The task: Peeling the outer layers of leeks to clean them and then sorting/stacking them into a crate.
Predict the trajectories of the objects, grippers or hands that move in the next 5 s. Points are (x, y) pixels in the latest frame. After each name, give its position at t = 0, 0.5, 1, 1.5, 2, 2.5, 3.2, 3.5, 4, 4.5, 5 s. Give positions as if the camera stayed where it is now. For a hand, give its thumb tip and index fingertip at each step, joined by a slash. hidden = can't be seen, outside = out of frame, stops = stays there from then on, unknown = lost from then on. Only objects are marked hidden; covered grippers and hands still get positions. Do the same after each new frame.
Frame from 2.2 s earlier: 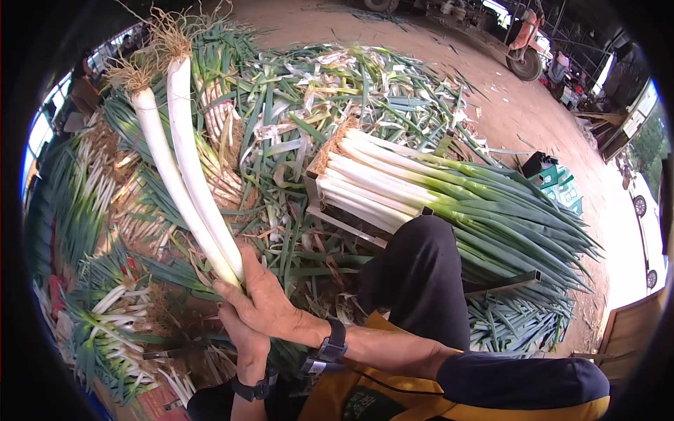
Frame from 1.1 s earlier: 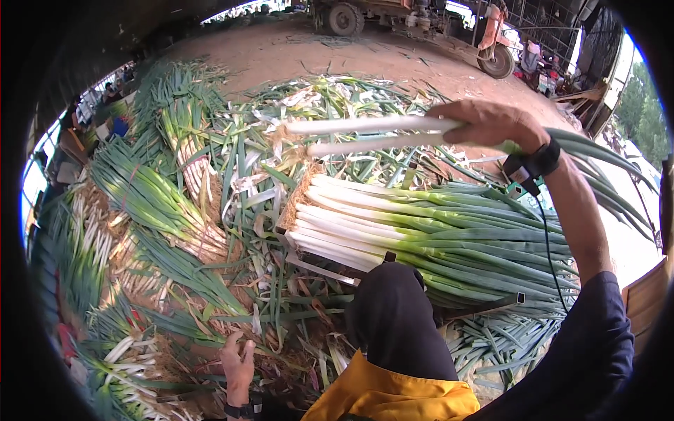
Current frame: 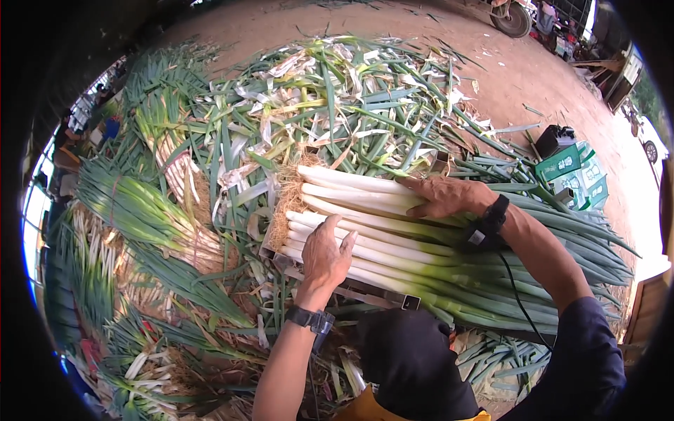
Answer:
pair of peeled leeks: (409, 198) (408, 194) (425, 191) (429, 201) (417, 191) stops
left hand: (354, 235)/(339, 220) (381, 208)/(361, 173) (383, 209)/(365, 174) (379, 214)/(362, 179) (387, 211)/(366, 176) (381, 206)/(358, 172) (376, 209)/(353, 172) (389, 211)/(362, 175) (274, 315)/(261, 298) (181, 385)/(190, 378) (177, 411)/(170, 406)
right hand: (411, 216)/(404, 180) (407, 209)/(407, 175) (455, 211)/(441, 182) (453, 223)/(443, 191) (494, 230)/(492, 190) (484, 227)/(480, 190) (468, 160)/(475, 128) (449, 214)/(454, 185) (459, 210)/(452, 175) (266, 337)/(245, 320) (362, 368)/(359, 358)

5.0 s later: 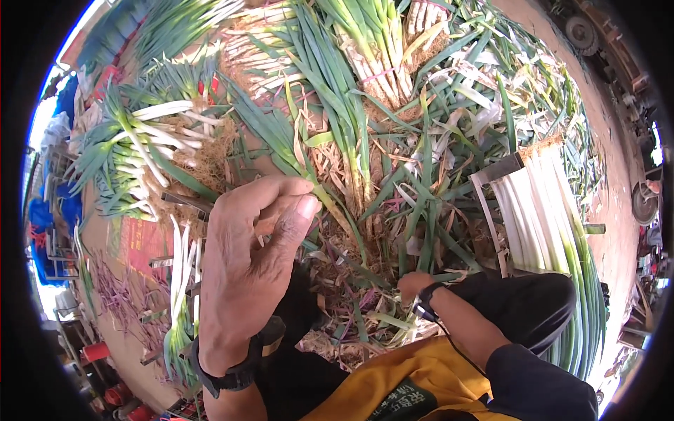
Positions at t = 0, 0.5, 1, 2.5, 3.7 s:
thick leek: (310, 183) (310, 183) (312, 170) (267, 131) (262, 141)
left hand: (308, 211)/(288, 191) (297, 215)/(286, 194) (275, 189)/(286, 185) (264, 151)/(276, 128) (247, 145)/(275, 128)
right hand: (404, 298)/(406, 288) (355, 242)/(364, 233) (352, 239)/(358, 229) (295, 224)/(302, 165) (360, 264)/(376, 231)

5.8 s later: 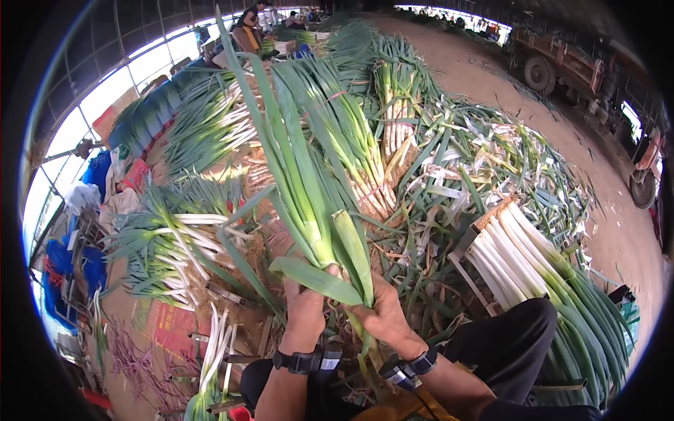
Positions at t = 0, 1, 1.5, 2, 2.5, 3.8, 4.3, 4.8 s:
thick leek: (321, 253) (261, 243) (226, 243) (212, 247) (248, 246) (280, 266) (287, 275) (278, 271)
left hand: (331, 269)/(318, 257) (252, 245)/(279, 253) (211, 243)/(239, 249) (188, 247)/(226, 254) (218, 236)/(264, 255) (243, 246)/(292, 270) (235, 249)/(301, 268) (242, 246)/(296, 264)
right hand: (346, 304)/(343, 281) (352, 365)/(346, 353) (398, 377)/(397, 369) (452, 228)/(451, 224) (360, 336)/(353, 318) (356, 337)/(352, 332) (358, 328)/(349, 327) (371, 312)/(361, 307)

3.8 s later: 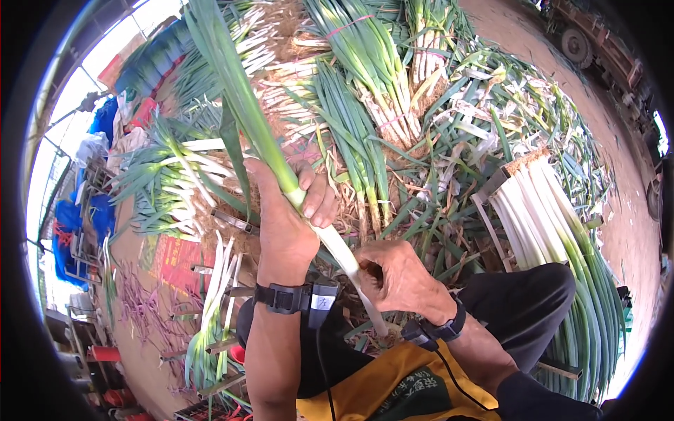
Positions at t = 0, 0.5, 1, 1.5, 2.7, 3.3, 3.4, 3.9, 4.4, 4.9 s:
thick leek: (288, 181) (296, 192) (285, 186) (213, 182) (236, 188) (239, 187) (242, 187) (217, 185) (212, 199) (246, 188)
left hand: (245, 156)/(302, 186) (234, 159)/(314, 183) (242, 156)/(308, 178) (172, 169)/(226, 179) (204, 166)/(249, 183) (211, 164)/(248, 184) (210, 163)/(248, 183) (192, 168)/(232, 184) (189, 170)/(226, 190) (220, 157)/(258, 185)
right hand: (370, 274)/(366, 268) (372, 264)/(362, 261) (388, 247)/(377, 240) (401, 303)/(407, 297) (365, 288)/(365, 277) (381, 306)/(369, 292) (381, 306)/(369, 290) (380, 307)/(371, 289) (403, 301)/(403, 290) (371, 268)/(366, 261)

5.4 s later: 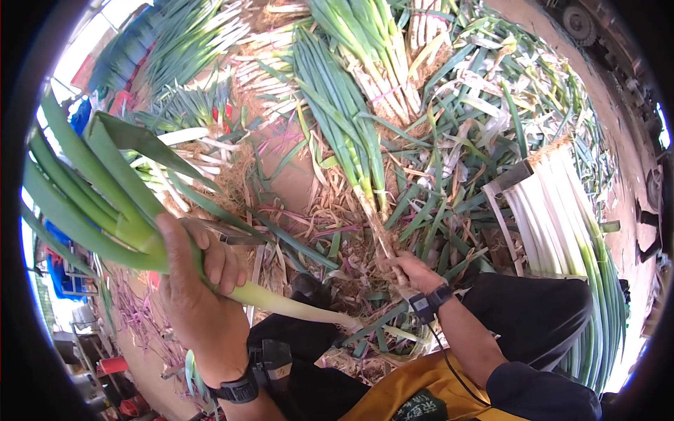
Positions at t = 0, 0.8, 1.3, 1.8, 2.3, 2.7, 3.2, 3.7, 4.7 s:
thick leek: (181, 258) (206, 240) (195, 243) (267, 239) (261, 249) (265, 246) (193, 242) (261, 258) (282, 263)
slender leek: (360, 192) (309, 182) (283, 249) (320, 231) (309, 243) (309, 245) (245, 218) (318, 242) (337, 255)
left hand: (152, 218)/(199, 241) (178, 202)/(214, 199) (199, 205)/(218, 195) (291, 232)/(276, 192) (285, 235)/(276, 199) (290, 233)/(283, 203) (192, 200)/(206, 200) (272, 209)/(266, 198) (297, 227)/(301, 210)
right hand: (386, 259)/(392, 250) (421, 356)/(409, 326) (401, 328)/(399, 288) (334, 275)/(327, 250) (339, 286)/(349, 253) (350, 316)/(352, 293) (428, 312)/(431, 303) (337, 284)/(337, 242) (344, 299)/(361, 282)

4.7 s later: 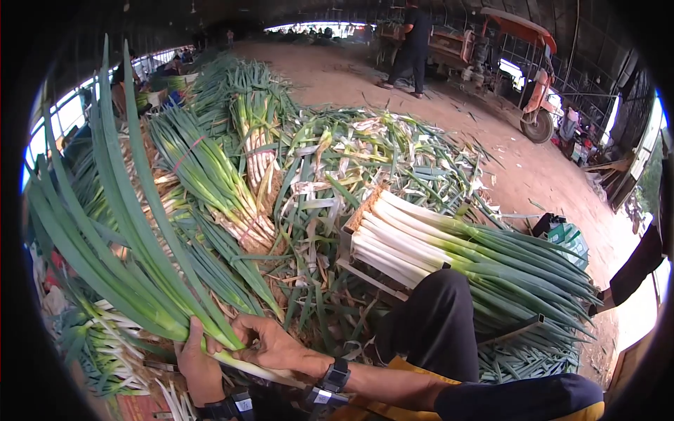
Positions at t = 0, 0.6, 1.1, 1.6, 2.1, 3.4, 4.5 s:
thick leek: (192, 337) (192, 342) (196, 342) (193, 345) (181, 346) (184, 344) (184, 340)
slender leek: (222, 333) (214, 334) (216, 332) (213, 333) (200, 333) (205, 334) (209, 333)
left hand: (190, 315)/(192, 310) (195, 317)/(188, 313) (201, 316)/(194, 314) (197, 317)/(193, 317) (185, 319)/(177, 318) (189, 319)/(182, 314) (182, 324)/(189, 316)
right hand: (236, 355)/(239, 342) (258, 370)/(262, 362) (242, 357)/(243, 348) (257, 370)/(257, 364) (274, 376)/(267, 362) (254, 367)/(248, 353) (276, 344)/(270, 347)

